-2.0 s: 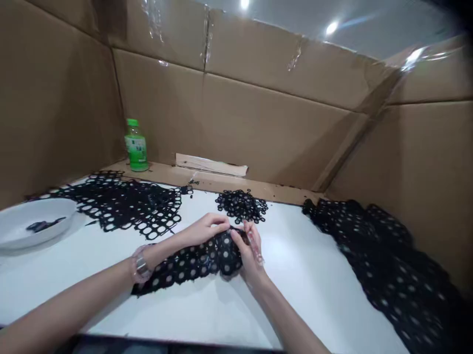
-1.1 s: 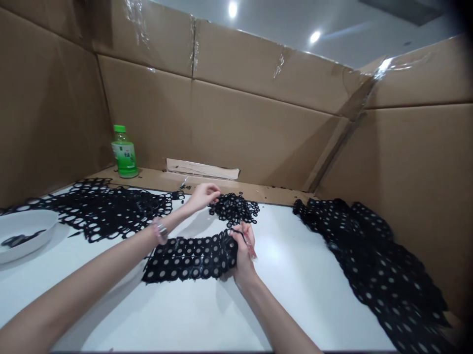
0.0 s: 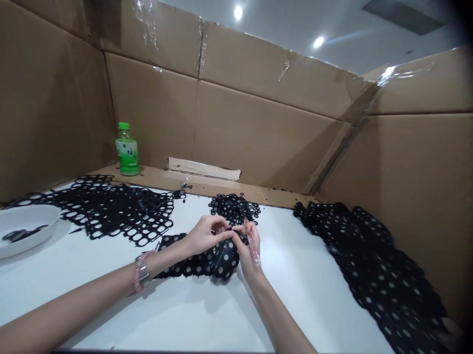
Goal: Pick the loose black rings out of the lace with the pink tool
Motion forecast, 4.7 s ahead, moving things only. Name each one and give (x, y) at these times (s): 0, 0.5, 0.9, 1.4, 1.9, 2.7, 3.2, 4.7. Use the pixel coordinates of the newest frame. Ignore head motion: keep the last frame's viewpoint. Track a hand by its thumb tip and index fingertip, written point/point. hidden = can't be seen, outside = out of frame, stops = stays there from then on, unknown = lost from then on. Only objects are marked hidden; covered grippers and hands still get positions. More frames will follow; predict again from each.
black perforated lace strip: (202, 260) (208, 254) (208, 255) (211, 261) (210, 253) (216, 260) (217, 254) (222, 254)
left hand: (233, 232)/(231, 233) (236, 203)/(237, 197) (225, 231)/(225, 234) (230, 234)/(228, 234) (230, 196)/(229, 200) (228, 227)/(228, 228) (221, 196)/(223, 201) (232, 204)/(234, 197)

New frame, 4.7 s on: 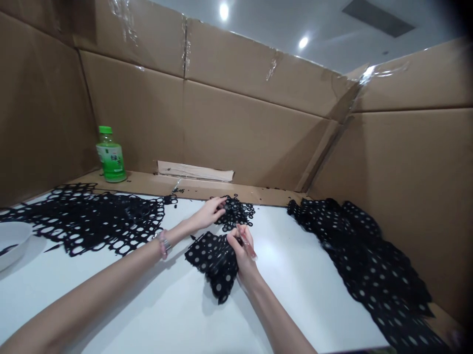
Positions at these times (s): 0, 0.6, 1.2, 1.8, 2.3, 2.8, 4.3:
black perforated lace strip: (214, 262) (214, 264) (220, 259) (222, 266) (221, 269) (223, 265) (222, 265)
left hand: (224, 208)/(226, 201) (222, 231)/(226, 228) (227, 216)/(225, 221) (229, 231)/(232, 231) (230, 238)/(227, 237) (222, 204)/(220, 209) (218, 209)/(218, 220)

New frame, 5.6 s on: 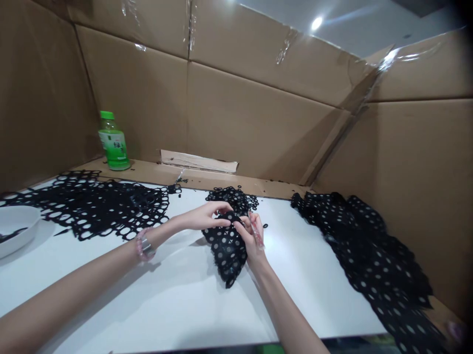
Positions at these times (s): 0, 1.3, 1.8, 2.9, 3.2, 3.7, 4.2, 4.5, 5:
black perforated lace strip: (227, 248) (230, 243) (226, 244) (227, 245) (227, 244) (231, 249) (223, 262) (228, 259) (227, 261)
pink pen-like tool: (256, 231) (258, 226) (256, 231) (254, 232) (257, 231) (256, 227) (257, 217) (217, 226) (219, 233)
left hand: (231, 225)/(234, 216) (236, 197)/(236, 203) (241, 209)/(237, 218) (231, 197)/(230, 206) (235, 182)/(235, 183) (230, 216)/(222, 217) (192, 251)/(190, 251) (184, 249)/(176, 253) (180, 248)/(172, 253)
right hand: (237, 222)/(252, 223) (245, 224)/(254, 223) (241, 224)/(253, 225) (240, 222)/(252, 224) (241, 225)/(252, 224) (243, 217)/(255, 221) (256, 205)/(252, 209) (208, 212)/(209, 221) (193, 236)/(203, 239)

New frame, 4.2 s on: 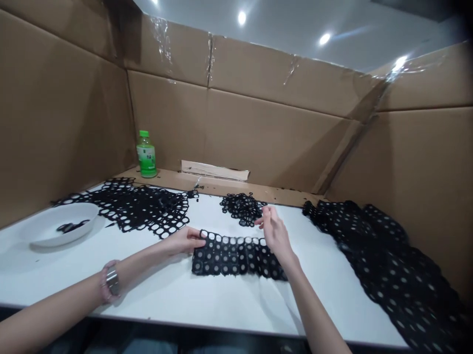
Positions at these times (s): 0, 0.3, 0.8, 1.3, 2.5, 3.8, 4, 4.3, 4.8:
black perforated lace strip: (236, 258) (241, 256) (240, 257) (239, 255) (238, 252) (226, 249) stops
pink pen-like tool: (267, 218) (232, 224) (233, 232) (226, 235) (232, 232) (233, 227) (226, 232) (244, 226) (240, 228)
left hand: (210, 244)/(208, 246) (203, 244)/(196, 247) (200, 242)/(193, 247) (200, 243)/(192, 247) (202, 236)/(194, 240) (202, 234)/(197, 237) (201, 234)/(197, 239) (200, 232)/(193, 237) (208, 236)/(200, 238)
right hand: (266, 207)/(262, 212) (224, 212)/(225, 220) (211, 233)/(219, 236) (207, 237)/(214, 242) (214, 240)/(219, 242) (211, 230)/(218, 234) (207, 235)/(213, 239) (221, 227)/(229, 230) (219, 232)/(226, 234)

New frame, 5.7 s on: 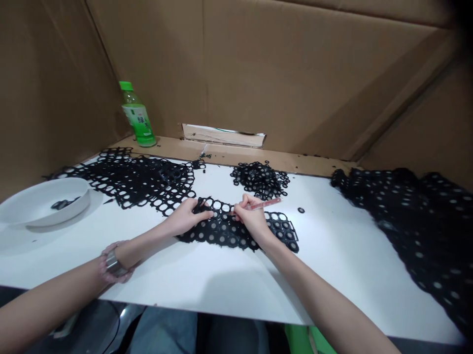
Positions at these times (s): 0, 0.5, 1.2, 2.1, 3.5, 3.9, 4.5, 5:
black perforated lace strip: (235, 228) (235, 228) (230, 226) (233, 226) (233, 222) (216, 224) (220, 232) (220, 233)
pink pen-like tool: (262, 204) (264, 203) (274, 204) (258, 209) (270, 204) (282, 205) (280, 204) (277, 204)
left hand: (214, 212)/(209, 213) (214, 212)/(207, 212) (209, 210)/(202, 208) (211, 209)/(205, 212) (210, 204)/(204, 203) (198, 204)/(192, 206) (242, 222)/(229, 222) (236, 220)/(231, 218)
right hand: (235, 207)/(245, 210) (238, 210)/(247, 212) (247, 208)/(257, 210) (235, 215)/(246, 219) (246, 212)/(254, 215) (257, 202)/(268, 208) (250, 204)/(261, 210) (252, 212)/(260, 215)

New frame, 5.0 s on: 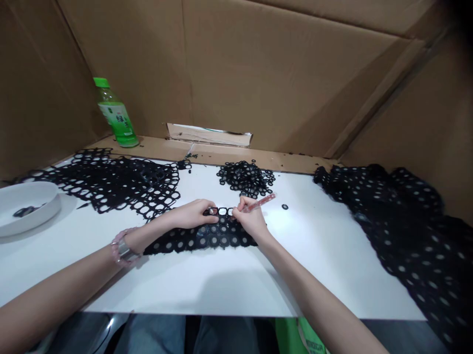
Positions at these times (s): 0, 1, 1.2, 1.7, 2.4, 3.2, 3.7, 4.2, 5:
black perforated lace strip: (203, 233) (204, 235) (204, 234) (202, 234) (202, 237) (200, 236) (198, 237) (193, 237) (193, 238)
left hand: (220, 219)/(216, 218) (221, 221)/(213, 226) (222, 220)/(210, 226) (223, 220)/(210, 223) (223, 222)/(208, 225) (220, 222)/(212, 224) (220, 218)/(212, 221) (219, 218)/(213, 223) (220, 220)/(214, 225)

